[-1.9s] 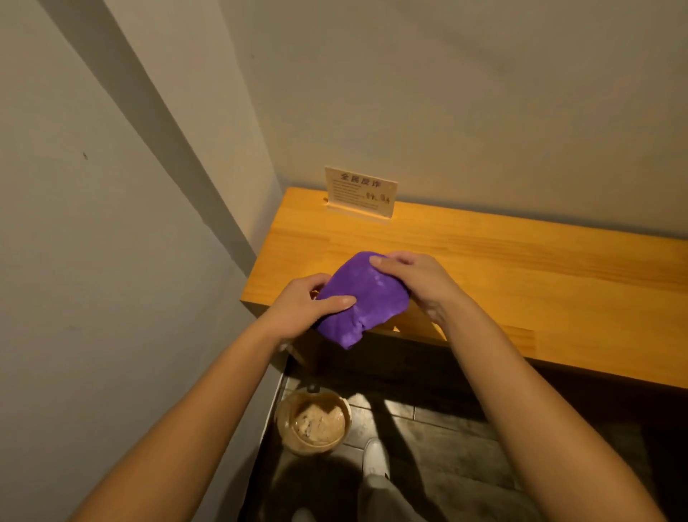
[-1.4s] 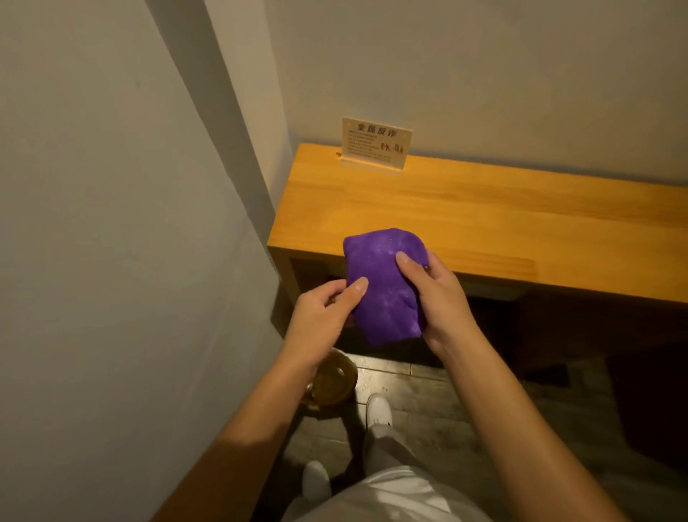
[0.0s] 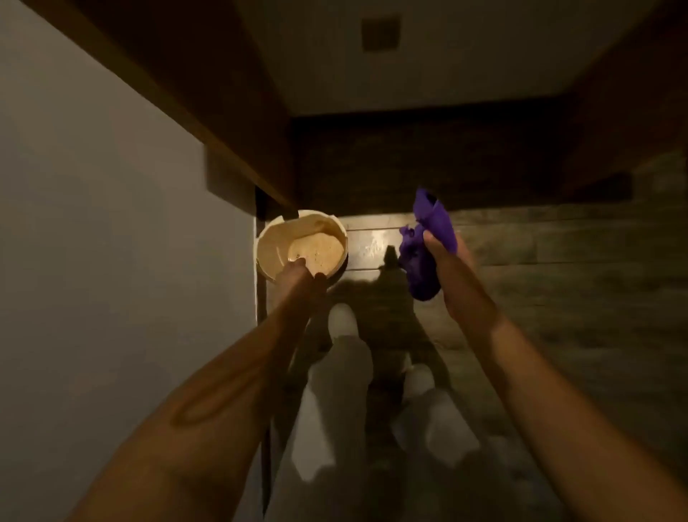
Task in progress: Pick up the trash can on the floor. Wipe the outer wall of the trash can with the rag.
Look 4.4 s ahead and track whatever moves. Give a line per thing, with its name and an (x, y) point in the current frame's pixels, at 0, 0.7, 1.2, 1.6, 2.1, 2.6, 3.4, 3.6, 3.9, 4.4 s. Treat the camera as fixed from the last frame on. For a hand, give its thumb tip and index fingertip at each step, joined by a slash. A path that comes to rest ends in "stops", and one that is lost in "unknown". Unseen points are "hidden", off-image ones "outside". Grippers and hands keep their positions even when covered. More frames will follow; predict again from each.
purple rag: (426, 245) (369, 219) (347, 221) (306, 224) (299, 235) (307, 233) (331, 232) (306, 240) (339, 234) (331, 233)
beige trash can: (302, 246) (308, 251) (315, 257) (313, 258) (312, 258) (306, 253) (309, 252) stops
left hand: (322, 269)/(318, 266) (329, 258)/(324, 260) (312, 246)/(315, 251) (308, 241)/(309, 245) (292, 240)/(306, 248) (297, 226)/(308, 239) (296, 224)/(307, 233) (297, 218)/(309, 229) (292, 228)/(292, 230) (322, 225)/(315, 226)
right hand: (422, 238)/(426, 231) (365, 211)/(369, 206) (343, 209)/(347, 207) (310, 235)/(306, 219) (297, 244)/(294, 229) (307, 249)/(305, 231) (331, 225)/(334, 212) (310, 243)/(308, 225) (343, 227)/(346, 217) (330, 226)/(332, 209)

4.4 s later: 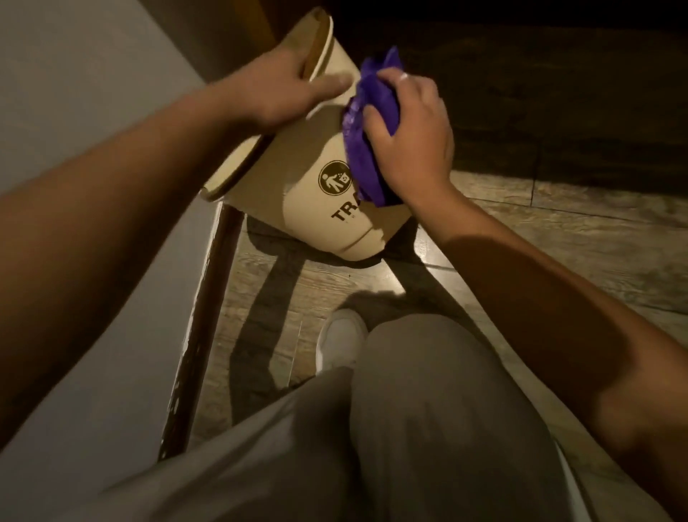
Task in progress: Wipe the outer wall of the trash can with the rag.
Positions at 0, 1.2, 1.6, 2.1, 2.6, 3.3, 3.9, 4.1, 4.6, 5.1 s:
purple rag: (367, 135) (389, 140) (382, 121) (361, 106) (360, 113) (375, 121) (362, 118) (412, 162) (422, 180) (423, 181)
beige trash can: (312, 156) (334, 156) (336, 169) (319, 149) (326, 164) (333, 158) (336, 154) (341, 157) (348, 159) (343, 152)
left hand: (349, 77)/(333, 96) (304, 86)/(303, 140) (372, 47)/(356, 87) (331, 145)/(311, 165) (290, 139)/(292, 164) (310, 107)/(311, 155) (286, 82)/(303, 141) (300, 102)/(301, 155) (311, 106)/(306, 160) (285, 78)/(300, 137)
right hand: (368, 108)/(382, 75) (387, 140)/(401, 106) (380, 134)/(391, 89) (365, 98)/(369, 59) (357, 105)/(353, 72) (377, 116)/(375, 77) (361, 116)/(368, 79) (420, 133)/(421, 113) (434, 148)/(435, 130) (434, 159)/(439, 136)

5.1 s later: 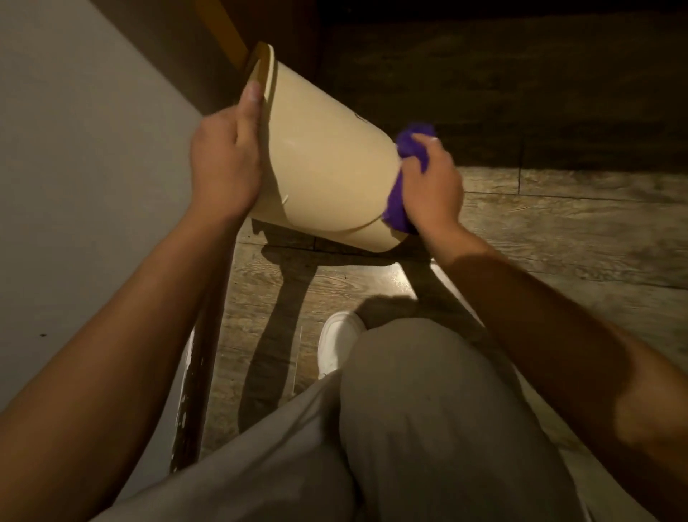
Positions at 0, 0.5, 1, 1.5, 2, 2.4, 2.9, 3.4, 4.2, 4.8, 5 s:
purple rag: (403, 178) (351, 119) (295, 98) (425, 179) (399, 157) (325, 87) (340, 67) (414, 148) (303, 103) (378, 141) (335, 119)
beige trash can: (317, 156) (317, 146) (333, 143) (326, 161) (316, 165) (329, 163) (336, 154) (330, 160) (334, 157) (315, 163) (316, 157)
left hand: (254, 90)/(274, 145) (242, 76)/(275, 126) (252, 45)/(279, 100) (277, 145)/(285, 154) (267, 148)/(280, 165) (286, 132)/(300, 171) (306, 130)/(321, 164) (298, 135)/(314, 165) (262, 81)/(308, 113) (278, 62)/(292, 96) (276, 85)/(295, 93)
right hand: (411, 155)/(415, 133) (350, 142)/(347, 107) (293, 131)/(294, 85) (437, 150)/(443, 134) (410, 117)/(410, 98) (323, 74)/(319, 38) (333, 75)/(334, 34) (422, 127)/(426, 99) (294, 120)/(296, 80) (391, 109)/(397, 88) (332, 110)/(346, 76)

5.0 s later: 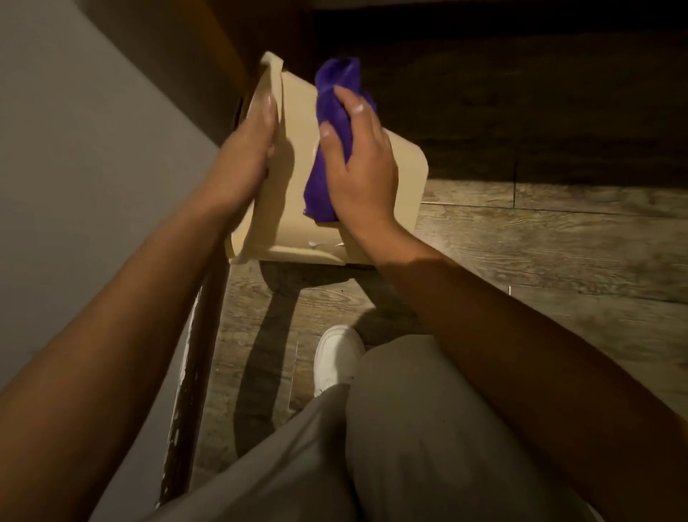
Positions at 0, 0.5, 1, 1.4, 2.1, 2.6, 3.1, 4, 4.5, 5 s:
purple rag: (331, 135) (303, 124) (417, 188) (358, 156) (383, 172) (368, 182) (309, 141) (382, 167) (400, 159) (400, 128)
beige trash can: (312, 172) (323, 173) (324, 173) (311, 166) (291, 169) (300, 180) (310, 179) (308, 167) (305, 165) (309, 147)
left hand: (272, 102)/(292, 109) (291, 146)/(309, 150) (320, 180)/(300, 148) (331, 139)/(323, 118) (290, 208)/(279, 215) (260, 155)/(265, 192) (246, 94)/(276, 147) (260, 135)/(282, 143) (243, 67)/(263, 109) (267, 119)/(276, 139)
right hand: (328, 126)/(342, 94) (296, 127)/(302, 89) (428, 158)/(443, 145) (351, 154)/(366, 121) (388, 136)/(385, 138) (367, 163)/(375, 136) (306, 144)/(312, 105) (383, 140)/(392, 113) (399, 150)/(413, 121) (399, 101)/(420, 67)

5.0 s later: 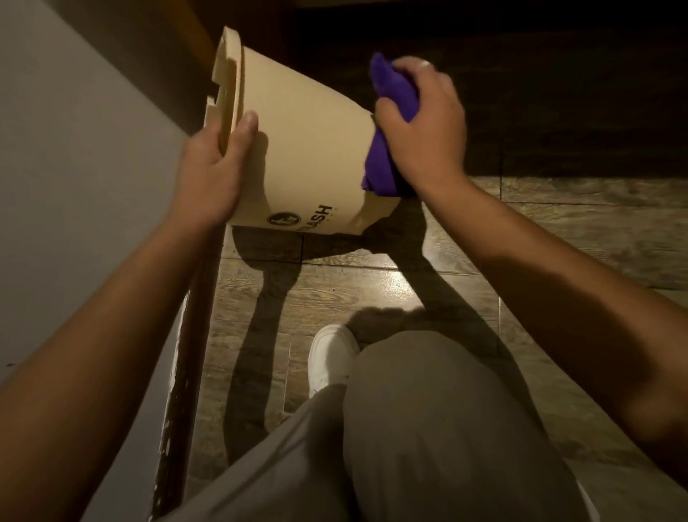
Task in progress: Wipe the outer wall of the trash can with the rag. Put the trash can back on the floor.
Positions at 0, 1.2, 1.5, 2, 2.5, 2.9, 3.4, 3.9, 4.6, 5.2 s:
purple rag: (387, 124) (371, 260) (380, 190) (379, 234) (371, 234) (365, 195) (369, 260) (368, 212) (432, 183) (418, 196)
beige trash can: (296, 145) (290, 138) (286, 135) (294, 150) (285, 155) (279, 157) (282, 162) (277, 159) (252, 148) (225, 160)
left hand: (252, 117)/(261, 137) (220, 49)/(239, 79) (266, 119)/(269, 119) (243, 119)/(250, 127) (229, 121)/(243, 136) (227, 128)/(241, 147) (220, 129)/(234, 145) (220, 115)/(233, 127) (281, 193)/(270, 190) (277, 157)/(265, 134)
right hand: (385, 97)/(404, 63) (357, 236)/(363, 217) (373, 169)/(385, 142) (382, 196)/(391, 191) (361, 219)/(372, 198) (364, 166)/(370, 148) (365, 219)/(371, 219) (345, 201)/(344, 183) (379, 162)/(358, 141) (388, 176)/(377, 141)

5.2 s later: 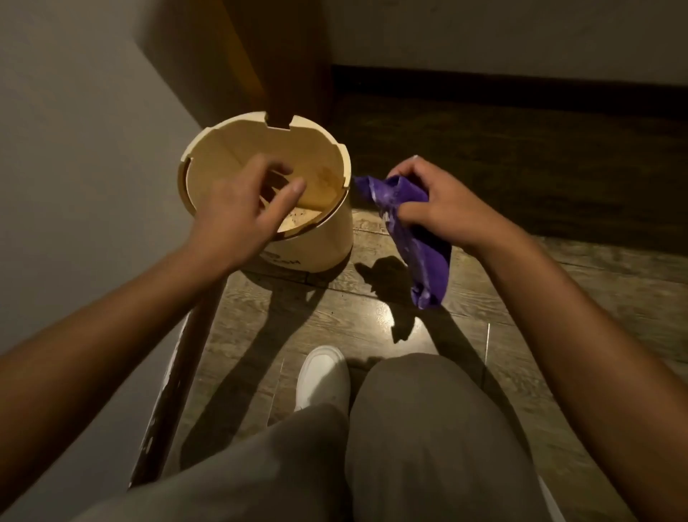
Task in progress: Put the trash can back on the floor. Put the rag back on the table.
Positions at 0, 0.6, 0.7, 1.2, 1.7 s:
purple rag: (417, 235) outside outside hidden hidden
left hand: (302, 187)/(295, 167) outside outside unknown
right hand: (393, 214)/(388, 184) outside unknown

